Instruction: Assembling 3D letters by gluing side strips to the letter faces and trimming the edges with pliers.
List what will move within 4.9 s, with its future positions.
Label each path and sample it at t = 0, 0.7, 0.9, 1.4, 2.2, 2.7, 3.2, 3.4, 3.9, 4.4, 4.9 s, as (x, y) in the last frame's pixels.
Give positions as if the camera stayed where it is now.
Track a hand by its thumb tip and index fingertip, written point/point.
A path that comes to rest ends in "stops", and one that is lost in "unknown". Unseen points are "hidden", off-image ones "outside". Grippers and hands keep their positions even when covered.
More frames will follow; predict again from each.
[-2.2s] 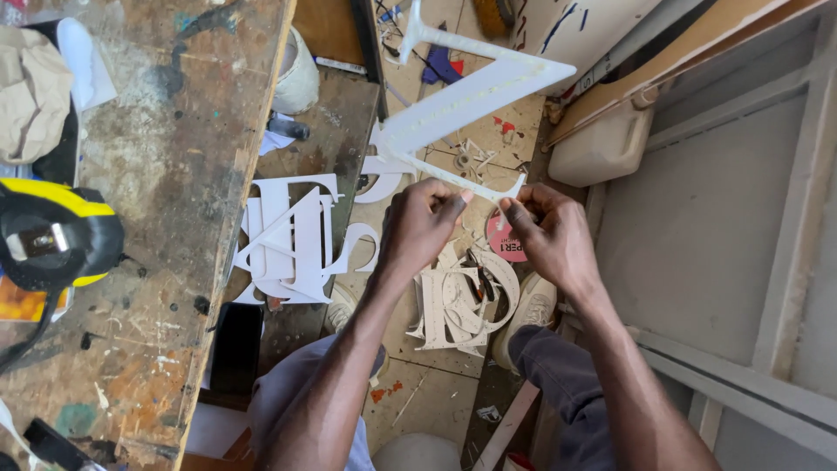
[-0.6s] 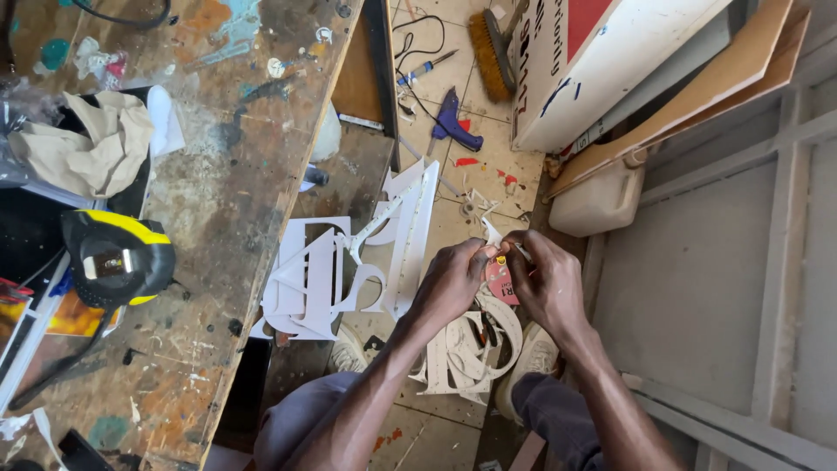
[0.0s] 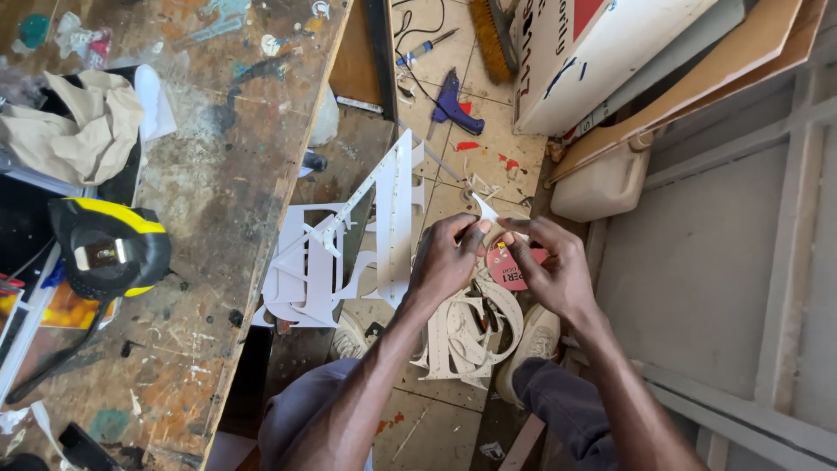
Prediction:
white letter N: (392, 220) (402, 216) (398, 211) (382, 203) (395, 196) (383, 195) (378, 193) (372, 192) (388, 195) (405, 194) (419, 196)
thin white side strip: (515, 235) (515, 231) (509, 235) (495, 232) (491, 236) (487, 230) (490, 228) (488, 241) (481, 254) (477, 266) (478, 275)
left hand: (489, 225)/(491, 246) (487, 226)/(493, 239) (494, 231)/(495, 245) (476, 222)/(471, 242) (480, 231)/(470, 235) (474, 227)/(464, 234) (473, 224)/(463, 224) (463, 225)/(452, 234) (461, 234)/(455, 247) (466, 260)/(464, 260) (464, 273)/(463, 267)
right hand: (506, 233)/(498, 223) (509, 235)/(507, 225) (506, 240)/(502, 230) (502, 240)/(497, 239) (521, 263)/(519, 222) (493, 239)/(492, 232) (498, 236)/(495, 235) (496, 249)/(488, 240) (500, 251)/(482, 246) (492, 266)/(488, 265) (486, 279)/(486, 259)

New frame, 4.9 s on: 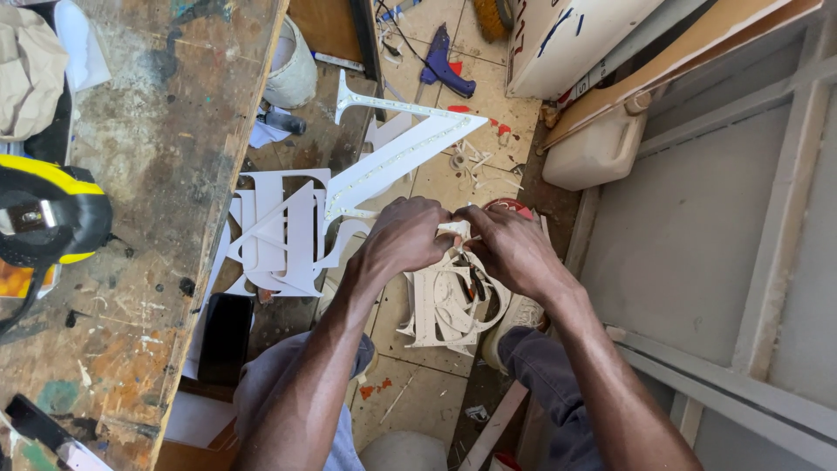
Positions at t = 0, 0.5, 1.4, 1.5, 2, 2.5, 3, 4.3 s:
white letter N: (399, 160) (421, 153) (452, 168) (440, 160) (431, 168) (481, 173) (415, 194) (523, 141)
thin white side strip: (460, 243) (466, 237) (477, 239) (473, 239) (480, 246) (469, 265) (416, 275) (474, 207)
left hand: (447, 241)/(446, 236) (452, 243)/(447, 236) (473, 223)/(473, 199) (474, 214)/(469, 191) (465, 196)/(469, 190) (472, 220)/(485, 220) (403, 273)/(420, 265) (475, 210)/(483, 198)
right hand: (469, 247)/(469, 227) (472, 250)/(460, 221) (478, 210)/(471, 208) (475, 208)/(467, 208) (468, 217)/(457, 214) (481, 237)/(480, 193) (411, 295)/(391, 266) (482, 220)/(483, 230)

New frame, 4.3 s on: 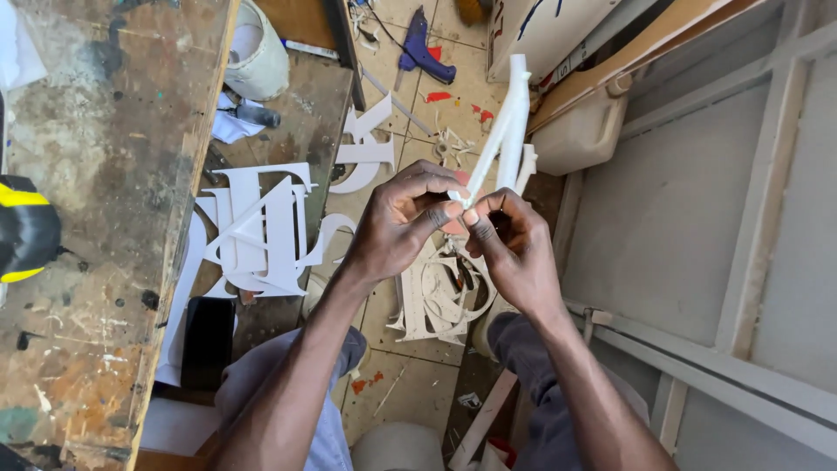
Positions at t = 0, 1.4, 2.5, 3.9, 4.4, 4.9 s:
white letter N: (507, 131) (572, 154) (580, 144) (546, 95) (553, 103) (474, 152)
left hand: (460, 204)/(468, 191) (455, 194)/(458, 187) (449, 212)/(464, 198) (438, 181)/(445, 169) (443, 195)/(452, 178) (446, 223)/(456, 215)
right hand: (468, 214)/(469, 224) (473, 213)/(466, 219) (457, 215)/(455, 216) (467, 196)/(464, 183) (475, 207)/(466, 201) (469, 218)/(466, 208)

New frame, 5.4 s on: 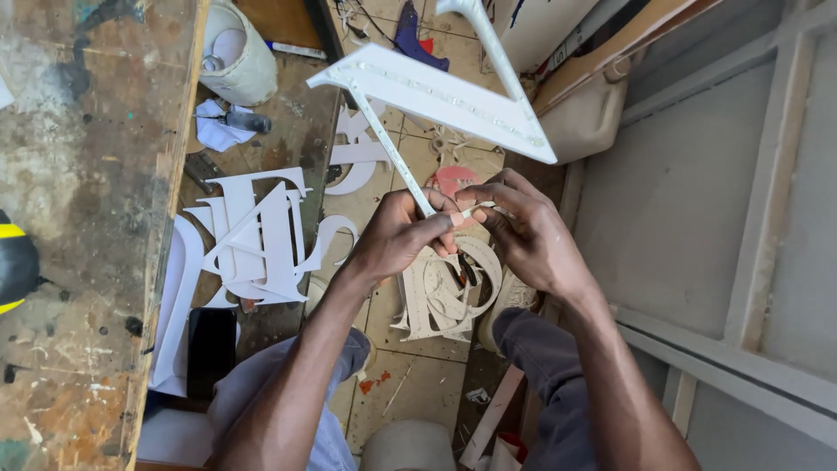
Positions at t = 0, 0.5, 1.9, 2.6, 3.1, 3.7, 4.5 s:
white letter N: (447, 102) (452, 112) (413, 175) (407, 148) (420, 129) (448, 131) (452, 125)
thin white side strip: (479, 207) (487, 208) (431, 228) (419, 224) (431, 213) (446, 226) (451, 222)
orange and black pliers: (464, 270) (464, 270) (461, 257) (461, 268) (442, 265) (453, 251) (463, 248)
left hand: (458, 222)/(459, 221) (469, 221)/(471, 217) (420, 238)/(422, 236) (410, 234)/(417, 228) (422, 217)/(429, 210) (435, 229)/(450, 210) (441, 226)/(452, 204)
right hand: (476, 212)/(459, 198) (487, 215)/(473, 194) (462, 260)/(464, 246) (482, 265)/(457, 263) (435, 275)/(425, 250) (448, 260)/(438, 233) (453, 250)/(441, 243)

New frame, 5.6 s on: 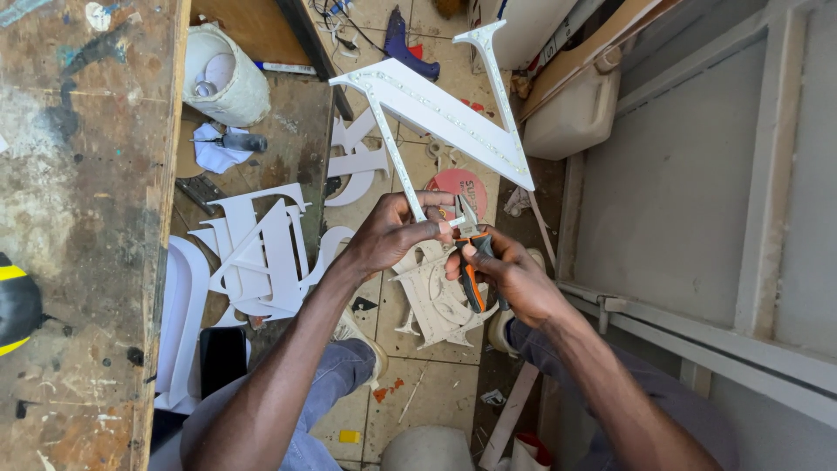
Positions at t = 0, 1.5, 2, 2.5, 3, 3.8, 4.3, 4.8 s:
white letter N: (447, 120) (437, 103) (418, 103) (421, 115) (427, 112) (446, 287) stops
thin white side strip: (456, 222) (451, 213) (446, 203) (476, 274) (519, 202) (551, 174) (480, 218) (387, 149)
orange and black pliers: (473, 249) (478, 244) (481, 261) (495, 278) (555, 207) (596, 189) (513, 217) (501, 219)
left hand: (447, 226)/(455, 197) (438, 222)/(448, 195) (440, 200)/(447, 192) (450, 206)/(456, 196) (439, 203)/(434, 187) (435, 330)/(431, 317) (466, 244)/(484, 219) (386, 177)/(399, 186)
right hand: (463, 251)/(453, 247) (461, 257)/(456, 246) (470, 281)/(450, 267) (495, 299)/(475, 264) (537, 210)/(534, 206) (581, 182)/(580, 169) (488, 230)/(479, 201) (496, 238)/(495, 207)

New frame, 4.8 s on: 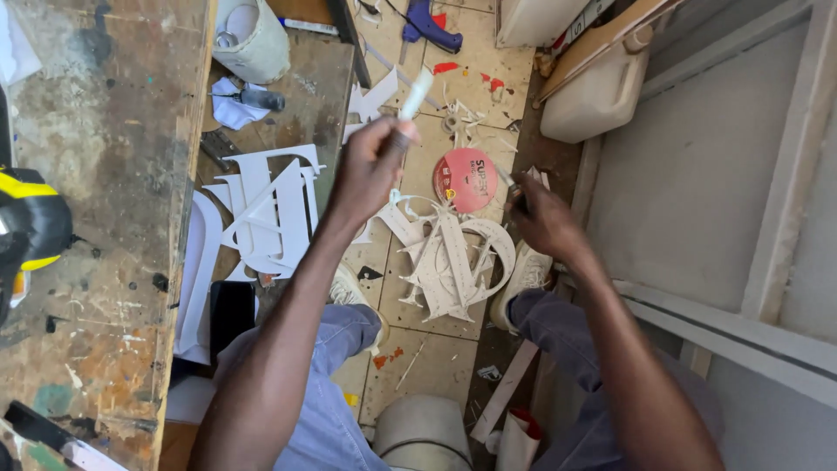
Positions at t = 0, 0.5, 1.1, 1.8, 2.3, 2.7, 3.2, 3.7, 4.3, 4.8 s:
thin white side strip: (413, 102) (459, 162) (511, 161) (452, 160) (470, 178) (508, 156) (461, 186) (459, 179) (498, 137) (507, 163)
orange and black pliers: (515, 194) (513, 209) (509, 227) (509, 227) (509, 227) (509, 227) (509, 227) (509, 227) (509, 227) hidden
white letter R: (370, 107) (370, 107) (370, 107) (370, 107) (370, 107) (370, 107) (390, 141) (392, 149) (414, 122) (472, 168)
left hand: (409, 130)/(421, 142) (436, 188)/(441, 183) (481, 187)/(492, 203) (424, 99)/(435, 94) (463, 150)/(472, 146) (456, 157)/(460, 153) (424, 175)/(401, 147) (405, 169)/(376, 170) (422, 152)/(409, 138) (446, 171)/(457, 161)
right hand: (509, 211)/(511, 180) (509, 227)/(515, 217) (500, 176)/(500, 169) (509, 209)/(503, 206) (508, 222)/(511, 159) (505, 157)/(496, 170) (461, 190)/(453, 199) (455, 183)/(447, 190) (505, 150)/(498, 154) (507, 182)/(497, 190)

